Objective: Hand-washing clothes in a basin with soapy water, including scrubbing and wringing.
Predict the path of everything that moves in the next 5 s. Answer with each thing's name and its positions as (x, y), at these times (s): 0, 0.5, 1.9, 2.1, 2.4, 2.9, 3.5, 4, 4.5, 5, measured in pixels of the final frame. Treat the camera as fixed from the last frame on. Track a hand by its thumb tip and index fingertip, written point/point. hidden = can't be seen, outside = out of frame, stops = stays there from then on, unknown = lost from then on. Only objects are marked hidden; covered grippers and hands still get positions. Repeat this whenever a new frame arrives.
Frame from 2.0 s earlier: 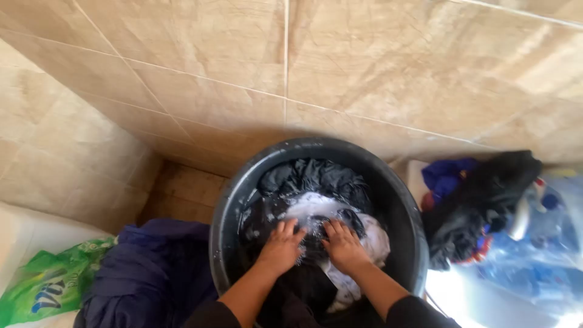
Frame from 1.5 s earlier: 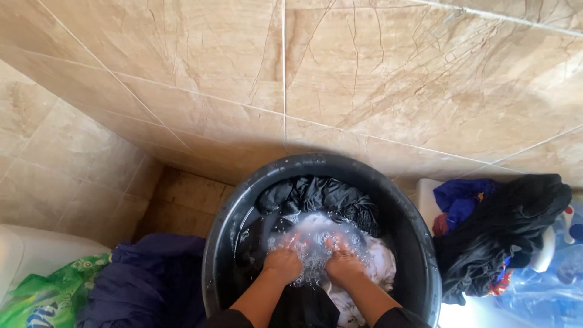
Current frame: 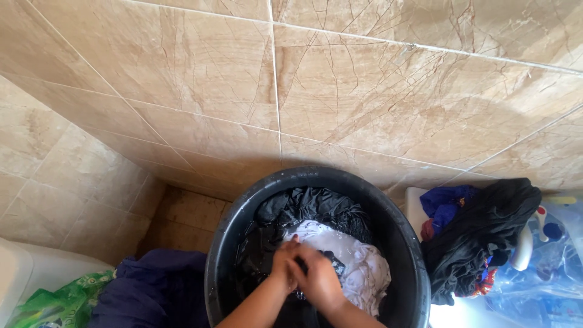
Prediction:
small black garment: (308, 272) (321, 261) (313, 276) (320, 271) (319, 262) (315, 242) (313, 268) (324, 265) (329, 275) (327, 276)
left hand: (294, 237)/(301, 242) (311, 240)/(308, 238) (308, 240)/(319, 247) (316, 242)/(324, 250) (307, 209)/(307, 224) (297, 218)/(305, 234) (302, 235)/(314, 249) (314, 233)/(331, 243) (340, 284)/(341, 278) (339, 291)/(335, 284)
right hand: (292, 260)/(297, 253) (344, 236)/(346, 237) (300, 248)/(308, 257) (324, 237)/(329, 248) (330, 268)/(316, 250) (318, 245)/(320, 227) (315, 239)/(319, 250) (324, 237)/(320, 243) (327, 251)/(322, 254) (325, 249)/(321, 256)

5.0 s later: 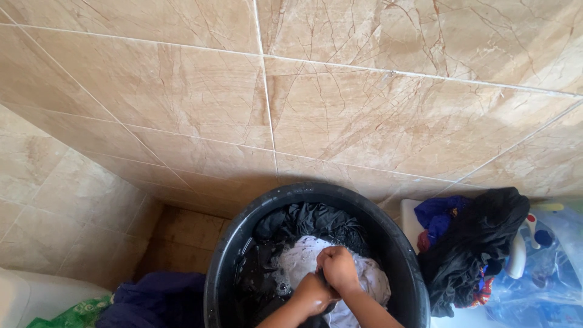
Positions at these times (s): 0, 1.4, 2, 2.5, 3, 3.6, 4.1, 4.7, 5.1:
small black garment: (325, 285) (526, 214) (505, 211) (514, 204) stops
large black garment: (313, 222) (313, 222) (313, 222) (313, 222) (313, 222) (313, 222) (318, 219) (328, 259) (323, 264)
left hand: (338, 300)/(334, 293) (510, 228)/(517, 186) (459, 231)/(489, 199) (443, 231)/(461, 195) (348, 220)/(352, 187) (303, 246)/(303, 218) (305, 241)/(303, 221) (326, 265)/(324, 229) (316, 272)/(319, 271)
right hand: (322, 257)/(318, 265) (545, 227)/(574, 230) (503, 228)/(513, 210) (501, 225)/(518, 207) (365, 220)/(364, 200) (327, 246)/(326, 223) (341, 240)/(342, 232) (318, 313)/(321, 310) (330, 293)/(328, 287)

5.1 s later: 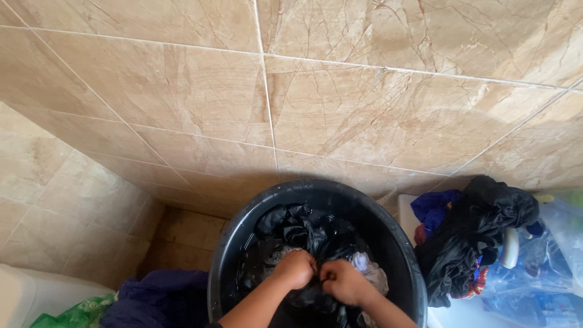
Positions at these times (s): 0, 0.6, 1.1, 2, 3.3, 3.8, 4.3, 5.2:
large black garment: (317, 260) (314, 251) (309, 249) (306, 241) (319, 257) (330, 280) stops
left hand: (311, 270)/(314, 270) (318, 299)/(315, 243) (304, 284)/(311, 242) (299, 270)/(296, 247) (307, 227)/(314, 232) (319, 234)/(321, 249) (318, 243)/(325, 259) (322, 245)/(327, 257)
right hand: (324, 290)/(322, 284) (319, 296)/(316, 251) (315, 279)/(314, 244) (314, 266)/(324, 241) (329, 243)/(333, 250) (334, 251)/(331, 252) (333, 235)/(328, 241) (332, 252)/(327, 247)

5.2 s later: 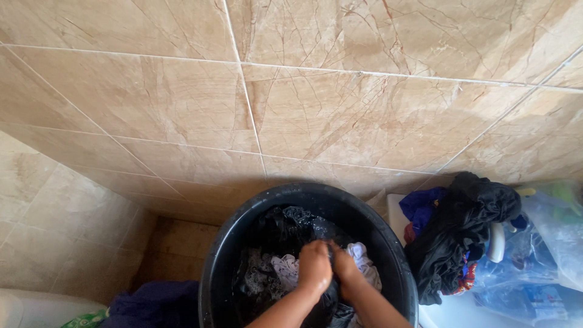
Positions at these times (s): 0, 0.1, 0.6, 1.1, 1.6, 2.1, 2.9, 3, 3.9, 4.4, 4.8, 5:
large black garment: (331, 278) (336, 283) (317, 272) (312, 270) (332, 266) (324, 257) (319, 267) (322, 267) (313, 254) (306, 252) (328, 261) (324, 267)
left hand: (320, 243)/(325, 254) (333, 250)/(335, 265) (314, 238)/(323, 249) (318, 229)/(325, 237) (360, 207)/(349, 232) (312, 210)/(305, 222) (311, 228)/(319, 237) (319, 246)/(308, 247) (323, 282)/(316, 237) (306, 273)/(318, 247) (316, 255)/(313, 249) (310, 257)/(310, 258)
right hand: (330, 250)/(326, 245) (332, 240)/(322, 250) (322, 244)/(319, 242) (310, 250)/(310, 260) (359, 207)/(341, 207) (341, 207)/(338, 206) (322, 227)/(324, 235) (325, 232)/(330, 240) (321, 274)/(321, 242) (333, 282)/(333, 277) (341, 244)/(332, 236) (329, 268)/(337, 260)

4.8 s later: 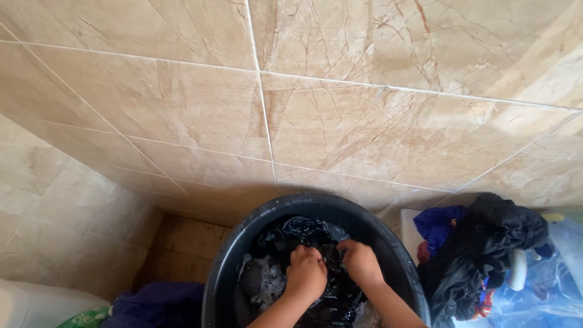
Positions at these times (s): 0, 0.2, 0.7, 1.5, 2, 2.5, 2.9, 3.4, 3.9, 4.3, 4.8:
large black garment: (332, 271) (328, 277) (334, 278) (318, 281) (337, 288) (335, 284) (333, 278) (333, 270) (341, 280) (332, 278) (331, 288)
left hand: (321, 264)/(318, 257) (314, 265)/(314, 267) (321, 256)/(321, 266) (312, 252)/(319, 254) (327, 259)/(325, 287) (307, 230)/(324, 241) (308, 218)/(292, 234) (304, 212)/(292, 236) (325, 233)/(327, 232) (309, 215)/(314, 234) (331, 237)/(339, 251)
right hand: (346, 254)/(338, 245) (334, 278)/(342, 269) (346, 262)/(341, 263) (327, 254)/(322, 266) (335, 260)/(332, 256) (371, 232)/(361, 242) (360, 236)/(366, 243) (358, 243)/(357, 237) (350, 230)/(346, 234) (346, 256)/(339, 250) (335, 244)/(337, 257)

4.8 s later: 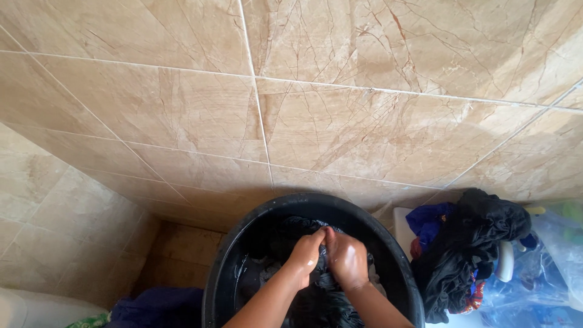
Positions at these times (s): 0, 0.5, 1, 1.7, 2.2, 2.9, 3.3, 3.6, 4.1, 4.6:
large black garment: (322, 275) (321, 263) (322, 262) (330, 261) (329, 265) (319, 282) (322, 290) (322, 273) stops
left hand: (322, 229)/(330, 242) (327, 281)/(313, 244) (327, 273)/(313, 244) (315, 257)/(307, 232) (303, 234)/(310, 245) (317, 243)/(325, 255) (324, 248)/(325, 256) (316, 315)/(310, 250) (312, 296)/(302, 256) (305, 285)/(295, 271)
right hand: (325, 233)/(327, 246) (326, 274)/(329, 245) (327, 262)/(336, 246) (351, 238)/(348, 236) (304, 257)/(304, 255) (319, 237)/(323, 250) (328, 240)/(333, 253) (323, 285)/(334, 262) (318, 283)/(324, 252) (316, 269)/(329, 248)

